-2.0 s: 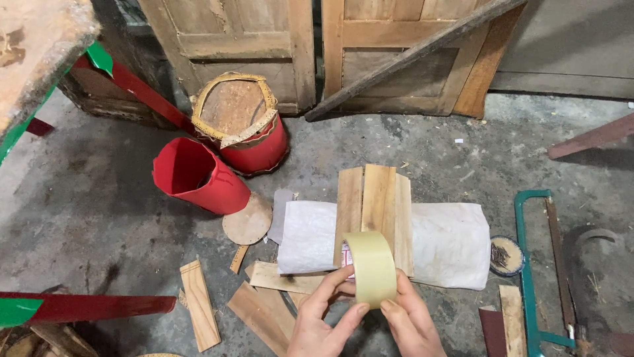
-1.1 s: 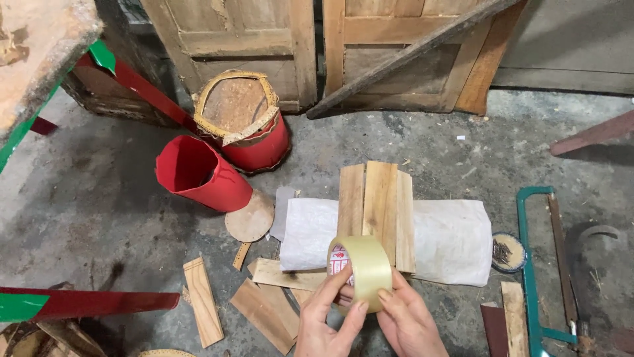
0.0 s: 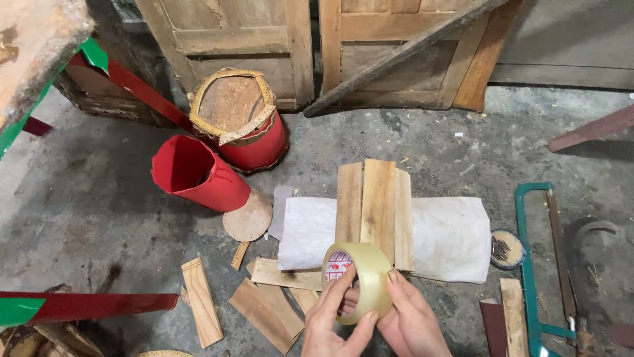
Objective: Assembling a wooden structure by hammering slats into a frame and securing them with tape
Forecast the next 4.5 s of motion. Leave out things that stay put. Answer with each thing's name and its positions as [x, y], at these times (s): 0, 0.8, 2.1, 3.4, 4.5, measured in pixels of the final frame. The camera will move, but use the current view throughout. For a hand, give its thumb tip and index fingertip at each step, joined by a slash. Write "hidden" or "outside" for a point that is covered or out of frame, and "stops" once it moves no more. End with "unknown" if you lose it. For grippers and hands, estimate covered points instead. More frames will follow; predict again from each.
roll of clear packing tape: [358, 282] [363, 283] [356, 243] [344, 246] [342, 251]
left hand: [369, 320]/[353, 269] [361, 310]/[364, 277] [346, 251]/[367, 228] [336, 256]/[358, 232] [338, 264]/[363, 235]
right hand: [391, 279]/[366, 266] [402, 273]/[398, 258] [392, 228]/[363, 212] [367, 256]/[349, 221] [367, 260]/[347, 230]

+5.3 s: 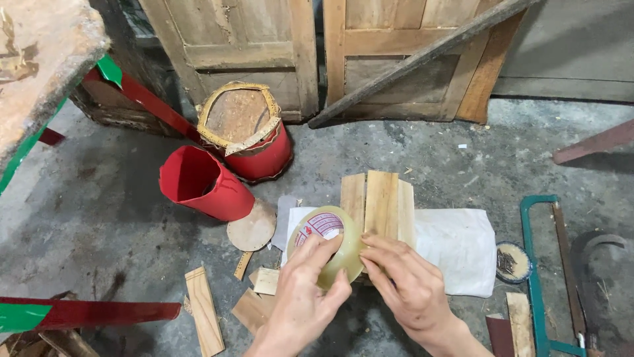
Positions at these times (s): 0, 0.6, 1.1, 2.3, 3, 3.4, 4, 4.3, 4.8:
roll of clear packing tape: [326, 247] [323, 250] [324, 256] [330, 267] [330, 275] [332, 276] [340, 281] stops
left hand: [342, 276]/[344, 243] [340, 282]/[341, 248] [343, 290]/[342, 253] [345, 306]/[346, 271] [339, 310]/[340, 275] [338, 309]/[341, 276] [338, 301]/[348, 273] stops
right hand: [367, 266]/[366, 253] [362, 271]/[363, 254] [367, 264]/[365, 251] [371, 287]/[361, 255] [366, 292]/[356, 267] [365, 293]/[355, 259] [365, 293]/[362, 261] [366, 281]/[362, 264] [366, 277]/[360, 259]

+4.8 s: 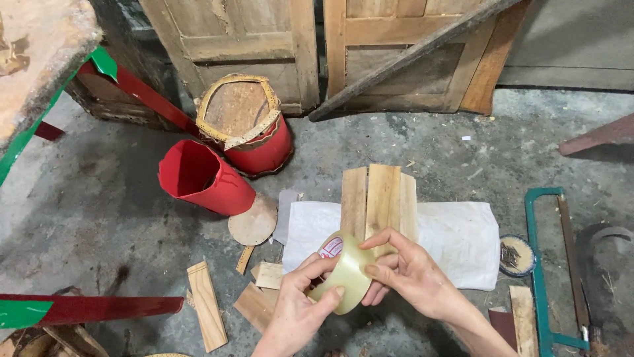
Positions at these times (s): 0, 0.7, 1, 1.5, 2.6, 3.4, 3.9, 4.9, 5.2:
roll of clear packing tape: [341, 272] [339, 279] [339, 278] [342, 291] [343, 292] stops
left hand: [339, 294]/[348, 267] [335, 296]/[345, 271] [337, 298]/[347, 269] [337, 305]/[349, 288] [336, 302]/[340, 272] stops
right hand: [369, 270]/[363, 252] [367, 288]/[360, 253] [371, 272]/[364, 251] [367, 295]/[351, 277] [363, 306]/[357, 297] [367, 299]/[358, 294] [359, 302]/[357, 300] [365, 296]/[360, 304] [380, 298]/[356, 298]

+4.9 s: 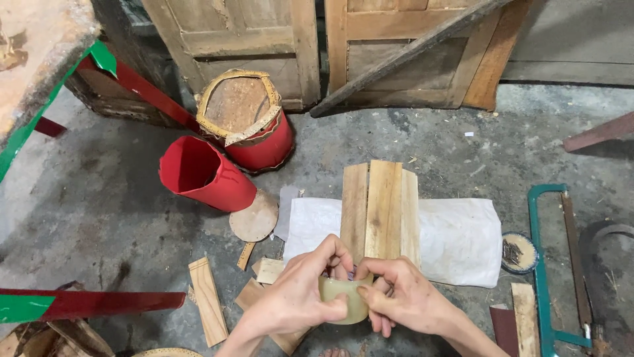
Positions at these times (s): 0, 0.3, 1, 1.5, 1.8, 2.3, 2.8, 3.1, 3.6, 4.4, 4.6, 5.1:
roll of clear packing tape: [345, 295] [343, 294] [344, 297] [344, 292] [344, 292] [339, 274] [327, 260] [322, 256] stops
left hand: [340, 303]/[345, 273] [336, 300]/[343, 269] [340, 307]/[344, 274] [337, 301]/[345, 269] [340, 300]/[344, 270] [339, 290]/[336, 261] [348, 285]/[338, 264] [352, 283]/[345, 262] [355, 284]/[350, 266] [355, 284]/[348, 266] stops
right hand: [366, 293]/[361, 301] [380, 294]/[357, 295] [375, 290]/[364, 299] [369, 291]/[358, 294] [357, 291]/[356, 296] [366, 276]/[360, 247] [362, 269]/[365, 260] [363, 272]/[364, 258] [366, 274]/[368, 263] [365, 274]/[367, 262] [373, 272]/[372, 260] [364, 271]/[365, 259]

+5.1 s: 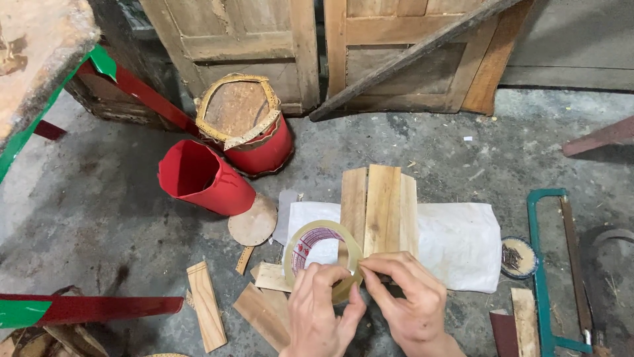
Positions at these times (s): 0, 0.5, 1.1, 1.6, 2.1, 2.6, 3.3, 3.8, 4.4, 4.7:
roll of clear packing tape: [323, 261] [325, 262] [329, 270] [327, 267] [340, 283] [334, 298] [339, 310] [341, 326] [338, 293] [338, 285]
left hand: [354, 289]/[344, 272] [355, 292]/[348, 276] [345, 294]/[332, 267] [352, 295]/[342, 270] [342, 307]/[340, 264] [329, 307]/[343, 273] [342, 302]/[350, 287] [354, 308]/[358, 308] [339, 285]/[342, 278] [343, 285]/[343, 272]
right hand: [364, 277]/[365, 265] [367, 280]/[369, 269] [369, 275]/[366, 260] [365, 276]/[364, 271] [364, 282]/[362, 286] [374, 283]/[366, 289] [369, 295]/[367, 296] [369, 299]/[366, 294] [362, 314]/[358, 299] [359, 296]/[347, 289]

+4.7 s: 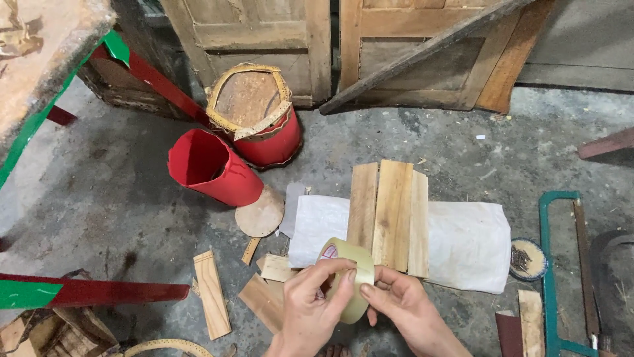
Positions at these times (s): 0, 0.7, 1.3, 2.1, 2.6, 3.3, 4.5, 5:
roll of clear packing tape: [345, 280] [347, 284] [341, 280] [346, 283] [347, 285] [351, 289] [347, 300] [344, 307]
left hand: [352, 280]/[351, 267] [349, 270]/[351, 267] [356, 278]/[358, 271] [358, 283]/[360, 273] [359, 285]/[360, 276] [358, 283]/[358, 276] [352, 286]/[355, 279] [349, 287]/[352, 284]
right hand: [365, 291]/[354, 284] [378, 293]/[375, 262] [374, 294]/[363, 270] [379, 296]/[368, 267] [381, 299]/[368, 268] [379, 299]/[369, 272] [371, 299]/[369, 285] [374, 313]/[365, 279]

